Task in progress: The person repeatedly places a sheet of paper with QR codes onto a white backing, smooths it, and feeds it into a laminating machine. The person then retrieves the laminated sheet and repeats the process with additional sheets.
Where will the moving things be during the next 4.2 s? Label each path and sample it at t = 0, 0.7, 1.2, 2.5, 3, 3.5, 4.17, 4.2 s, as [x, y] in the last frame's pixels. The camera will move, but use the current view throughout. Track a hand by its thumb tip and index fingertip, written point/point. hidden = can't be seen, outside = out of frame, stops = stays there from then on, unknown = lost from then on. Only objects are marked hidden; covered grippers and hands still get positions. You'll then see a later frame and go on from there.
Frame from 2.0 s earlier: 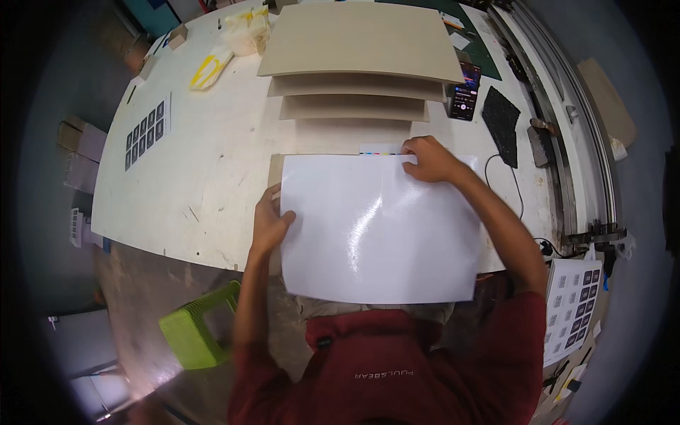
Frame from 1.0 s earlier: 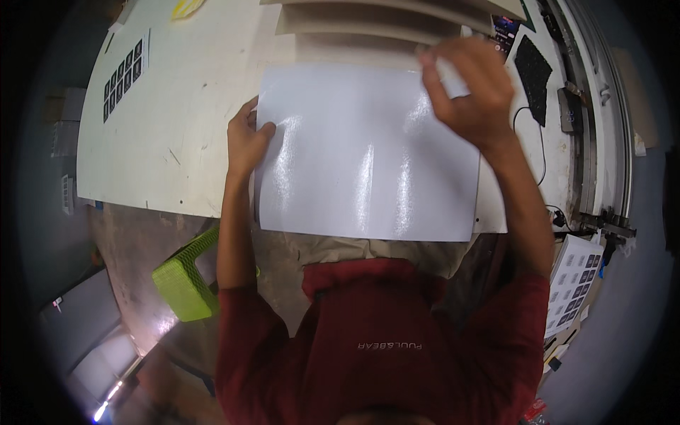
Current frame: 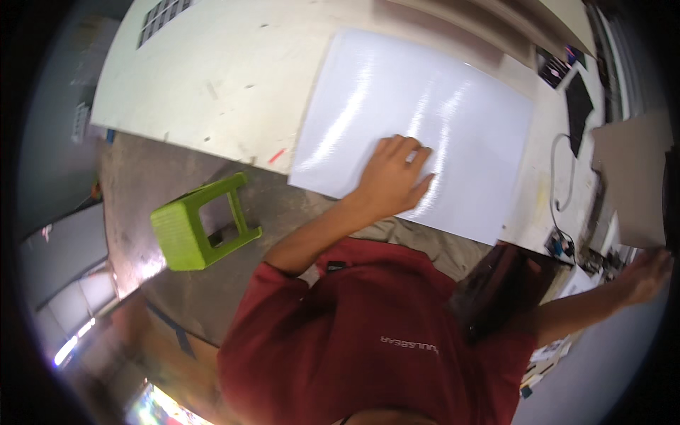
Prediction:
glossy QR code sheet: [415, 122] [415, 122] [415, 122] [415, 122] [415, 122] [422, 127] [488, 150] [494, 150]
tan cardboard sheet: [633, 181] [470, 153] [465, 152] [467, 151] [471, 149] [471, 149] hidden hidden
left hand: [429, 174]/[430, 154] [432, 131]/[433, 114] [428, 133]/[434, 116] [431, 140]/[433, 115] [435, 158]/[437, 115] [362, 207]/[290, 191] [449, 200]/[433, 139] [448, 200]/[433, 139]

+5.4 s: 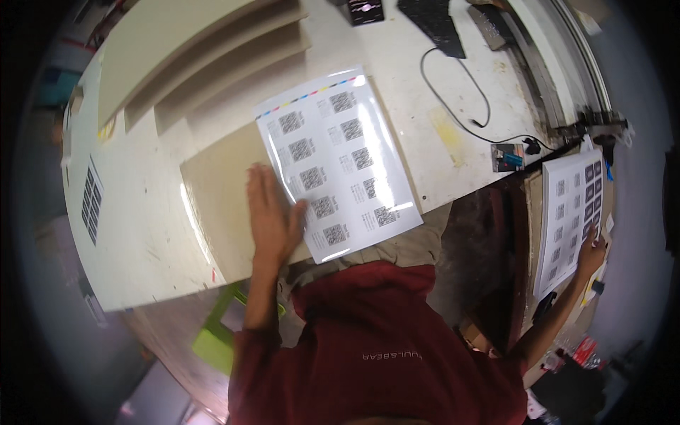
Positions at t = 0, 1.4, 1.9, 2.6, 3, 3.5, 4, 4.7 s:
glossy QR code sheet: [571, 216] [585, 228] [597, 240] [627, 77] [552, 27] outside [295, 193] [301, 178]
left hand: [301, 200]/[266, 170] [403, 131]/[414, 91] [414, 134]/[432, 97] [551, 65]/[540, 49] [525, 21]/[510, 11] outside [202, 266]/[129, 232] [200, 175]/[187, 158]
right hand: [591, 225]/[599, 236] [607, 275]/[605, 278] [615, 300]/[617, 307] [636, 118]/[635, 118] [643, 110]/[639, 118] [600, 74]/[603, 55] [591, 110]/[544, 24] [307, 101]/[297, 86]

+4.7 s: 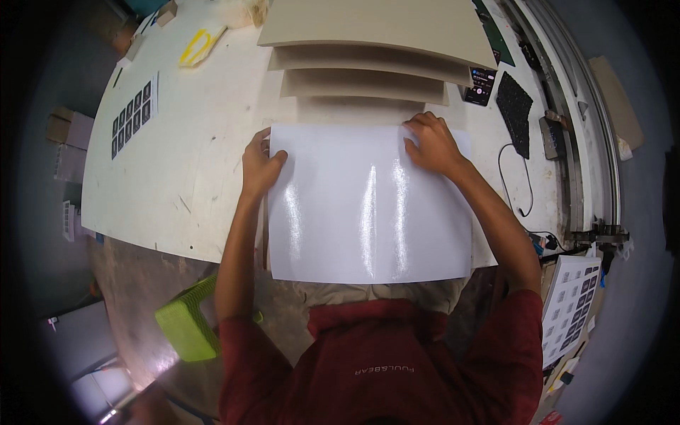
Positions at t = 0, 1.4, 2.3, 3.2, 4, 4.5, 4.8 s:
glossy QR code sheet: [370, 202] [310, 192] stops
tan cardboard sheet: [372, 21] [589, 160] [423, 198] stops
left hand: [281, 153]/[272, 131] [342, 208]/[336, 181] [380, 191]/[372, 171] [383, 193]/[376, 175] [387, 216]/[376, 174] stops
right hand: [410, 142]/[407, 125] [633, 187]/[645, 176] [472, 212]/[473, 201] [471, 209]/[472, 198] [471, 209]/[472, 199] [470, 210]/[472, 199] [448, 216]/[455, 201]

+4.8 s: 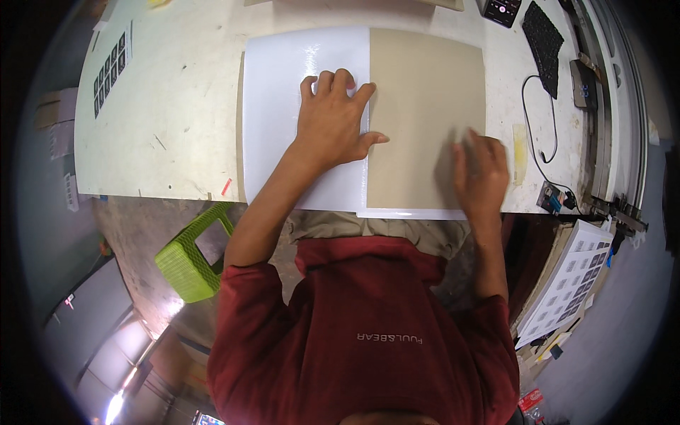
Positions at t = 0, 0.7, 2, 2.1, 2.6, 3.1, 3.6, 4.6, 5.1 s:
glossy QR code sheet: [287, 112] [309, 139] [416, 130] [415, 130] [421, 131] [416, 137] stops
glossy QR code sheet: [566, 280] [566, 280] [566, 280] [566, 280] [566, 280] [566, 280] [553, 291] [656, 274] [650, 148]
left hand: [379, 138]/[369, 87] [293, 216]/[196, 253] [401, 181]/[373, 114] unknown
right hand: [458, 145]/[469, 129] [423, 174]/[430, 146] [425, 157]/[443, 110] [419, 217]/[437, 171] [476, 138]/[490, 121] [579, 237]/[589, 231] [550, 323]/[551, 333] [635, 314]/[635, 315] [650, 202]/[646, 203]

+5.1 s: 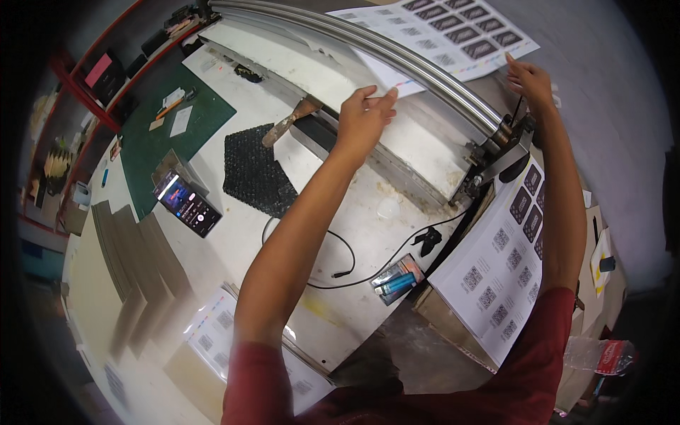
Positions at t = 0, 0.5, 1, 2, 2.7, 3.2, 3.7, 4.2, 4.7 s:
glossy QR code sheet: [436, 37] [314, 127] outside [236, 370] [198, 396] stops
tan cardboard sheet: [90, 292] [90, 292] [90, 292] [90, 292] [90, 292] [123, 239] [272, 335] stops
left hand: [397, 92]/[378, 92] [221, 180]/[224, 157] unknown
right hand: [509, 60]/[510, 66] [437, 199]/[453, 165] [487, 308]/[464, 286] [221, 311]/[205, 295] [126, 332]/[102, 327] [156, 229]/[176, 148] [307, 332]/[304, 306] [298, 335]/[295, 311] [298, 335]/[296, 312]

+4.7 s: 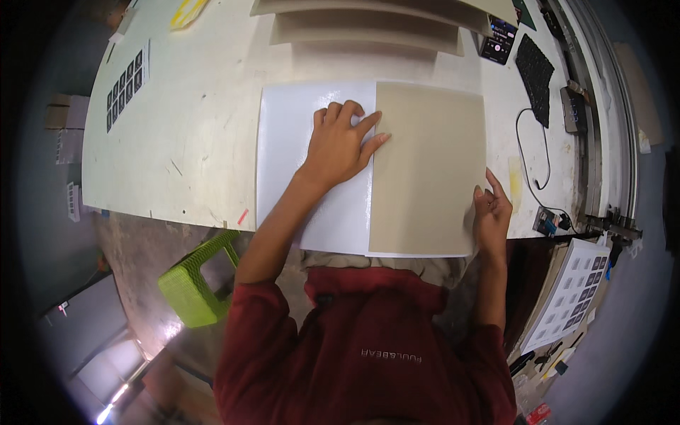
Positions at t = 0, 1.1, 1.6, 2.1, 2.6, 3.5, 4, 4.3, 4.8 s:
glossy QR code sheet: [294, 154] [294, 154] [320, 173] [425, 170] [423, 167] [443, 188] stops
glossy QR code sheet: [568, 292] [568, 292] [568, 292] [568, 292] [568, 292] [568, 292] [575, 288] [593, 303] hidden
left hand: [383, 138]/[376, 115] [383, 176]/[378, 114] [299, 265]/[239, 274] [413, 213]/[383, 157] [409, 223]/[377, 160] [335, 123]/[327, 88] [350, 123]/[341, 103] [468, 150]/[487, 129] [599, 176]/[603, 165]
right hand: [477, 190]/[483, 173] [436, 218]/[442, 199] [428, 229]/[434, 208] [463, 209]/[470, 170] [402, 239]/[405, 186] [563, 315]/[564, 332] [561, 322]/[556, 344] [569, 363]/[567, 370] [640, 301]/[640, 301]

